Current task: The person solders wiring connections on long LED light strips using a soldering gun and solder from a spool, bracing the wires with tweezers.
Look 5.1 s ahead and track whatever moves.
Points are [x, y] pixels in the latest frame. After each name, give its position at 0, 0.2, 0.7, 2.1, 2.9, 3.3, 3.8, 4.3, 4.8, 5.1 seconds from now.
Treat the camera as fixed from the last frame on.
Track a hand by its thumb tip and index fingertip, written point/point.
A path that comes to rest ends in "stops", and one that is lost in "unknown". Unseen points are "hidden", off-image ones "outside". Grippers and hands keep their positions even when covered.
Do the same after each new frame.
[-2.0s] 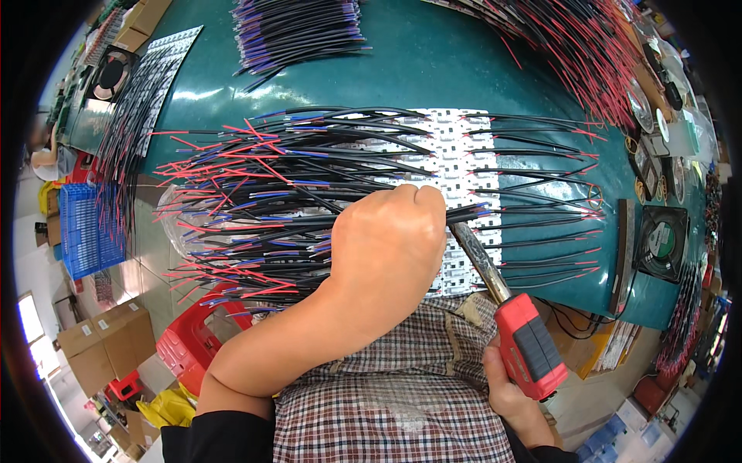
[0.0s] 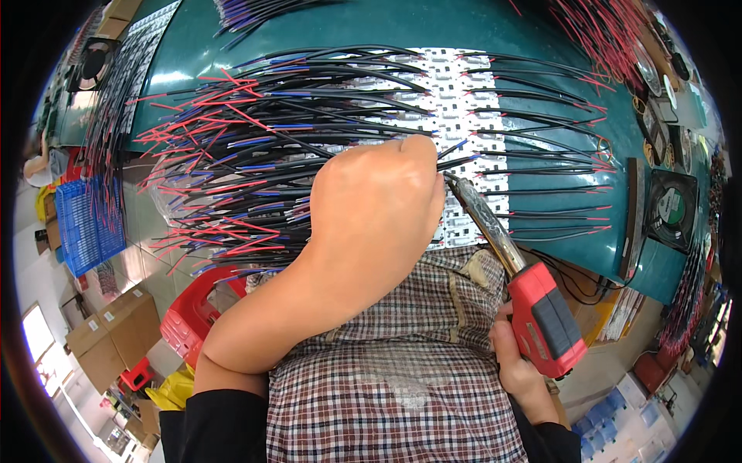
red soldering gun: [533, 289] [532, 290] [539, 295] [562, 311] [535, 303] [532, 302] [536, 304] [538, 308] [572, 309] [565, 323]
small bunch of black blue-tipped wires: [452, 157] [454, 159] [453, 155] [461, 135] [449, 188] [456, 187] [456, 177] [462, 188] [459, 170] [470, 160]
left hand: [436, 178]/[416, 170] [434, 178]/[417, 172] [432, 173]/[416, 171] [444, 144]/[431, 133] [435, 199]/[420, 190] [435, 198]/[419, 194] [430, 189]/[417, 185] [432, 195]/[423, 191] [443, 187]/[428, 180] [451, 180]/[440, 167]
right hand: [487, 331]/[493, 315] [485, 330]/[492, 315] [488, 336]/[496, 319] [514, 336]/[519, 336] [487, 341]/[496, 326] [485, 342]/[494, 324] [485, 342]/[495, 320] [486, 347]/[493, 331] [523, 335]/[523, 337] [520, 349]/[524, 346]

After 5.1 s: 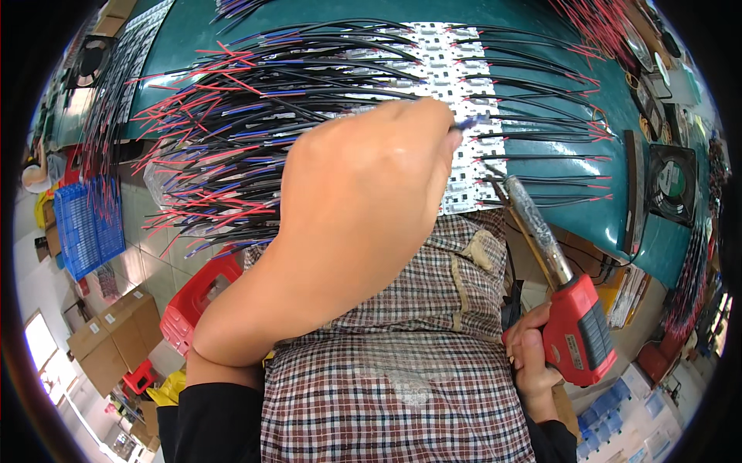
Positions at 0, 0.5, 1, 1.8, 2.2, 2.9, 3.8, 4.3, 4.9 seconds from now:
red soldering gun: [572, 301] [541, 293] [535, 291] [539, 290] [536, 291] [569, 307] [535, 301] [537, 304] [531, 304]
small bunch of black blue-tipped wires: [461, 125] [445, 171] [452, 170] hidden hidden [461, 140] [447, 215] stops
left hand: [443, 146]/[431, 134] [433, 183]/[419, 172] [432, 183]/[418, 177] [428, 179]/[418, 174] [427, 181]/[417, 179] [443, 145]/[428, 144] [432, 201]/[427, 199] [427, 202]/[425, 198] [425, 206]/[423, 201]
right hand: [527, 330]/[531, 328] [492, 335]/[500, 320] [490, 333]/[498, 314] [500, 325]/[504, 318] [490, 335]/[497, 314] [520, 332]/[523, 331] [490, 340]/[499, 324] stops

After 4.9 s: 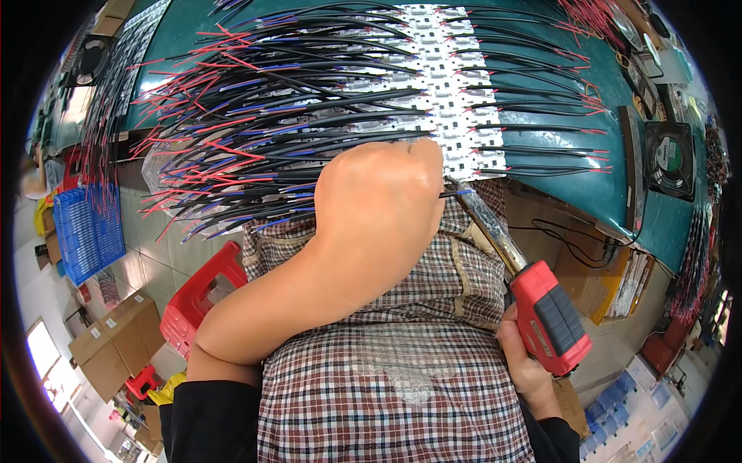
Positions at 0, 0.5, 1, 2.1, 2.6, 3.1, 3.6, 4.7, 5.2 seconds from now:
red soldering gun: [536, 287] [553, 295] [626, 284] [632, 264] [634, 252] [636, 243] [635, 231] [635, 194] [621, 191]
white LED strip panel with wires: [392, 90] [392, 90] [392, 90] [378, 79] [369, 73] [377, 76] [361, 93] [343, 102] [338, 105]
small bunch of black blue-tipped wires: [450, 193] [455, 193] [496, 241] [443, 181] [475, 161] hidden hidden hidden hidden
left hand: [422, 186]/[419, 179] [420, 184]/[420, 178] [475, 197]/[474, 191] [433, 170]/[411, 141] [453, 156]/[465, 112] [445, 134]/[427, 139] [376, 139]/[338, 133] [410, 124]/[442, 76] [400, 103]/[399, 46]
right hand: [495, 329]/[504, 312] [502, 330]/[510, 313] [576, 300]/[577, 294] [595, 277]/[597, 269] [598, 264]/[600, 259] [600, 255]/[601, 249] [601, 245]/[602, 237] [572, 212]/[598, 167] [555, 203]/[587, 166]

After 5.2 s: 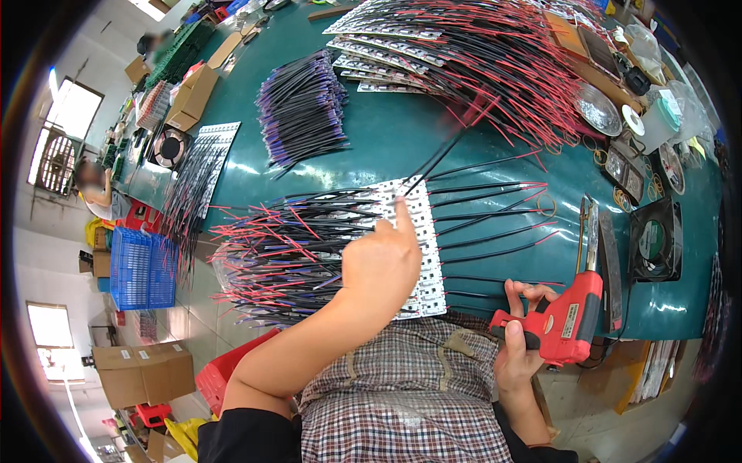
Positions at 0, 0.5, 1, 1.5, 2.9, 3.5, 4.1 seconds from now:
red soldering gun: [577, 301] [579, 300] [578, 298] [544, 287] [557, 284] [510, 278] [504, 265]
white LED strip panel with wires: [362, 249] [362, 249] [362, 249] [362, 249] [374, 244] [377, 251] [369, 251]
small bunch of black blue-tipped wires: hidden hidden [398, 224] [404, 216] hidden hidden [334, 186]
left hand: [404, 249]/[402, 205] [425, 222]/[424, 184] [396, 218]/[371, 184] [402, 216]/[384, 183] [406, 182]/[400, 181] [400, 187]/[391, 186] [402, 182]/[390, 183]
right hand: [510, 322]/[546, 285] [512, 322]/[545, 285] [511, 322]/[544, 285] [480, 317]/[507, 283] [489, 329]/[518, 285] [460, 325]/[471, 311] [465, 303]/[471, 302]

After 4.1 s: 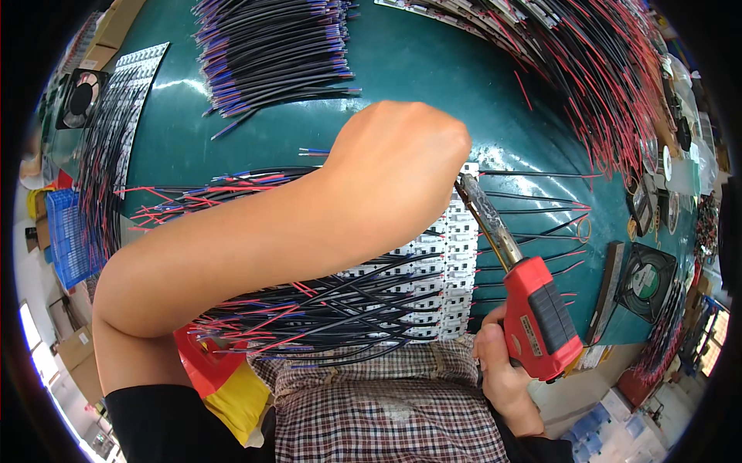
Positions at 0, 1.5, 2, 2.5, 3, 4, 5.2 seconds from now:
red soldering gun: [532, 289] [548, 304] [563, 305] [554, 305] [553, 302] [555, 315] [528, 303]
small bunch of black blue-tipped wires: [319, 153] [333, 160] hidden hidden hidden hidden hidden
thick bundle of black blue-tipped wires: hidden hidden hidden [312, 93] [148, 105] [461, 194] [471, 166]
left hand: [433, 163]/[414, 161] [424, 188]/[435, 181] [392, 137]/[398, 128] [289, 108]/[301, 80] [143, 62]/[159, 55] [437, 208]/[425, 180] [430, 181]/[415, 167]
right hand: [485, 325]/[489, 321] [491, 334]/[498, 331] [505, 337]/[513, 328] [499, 338]/[509, 330] [503, 337]/[513, 329] [500, 346]/[507, 337] [481, 339]/[485, 331]

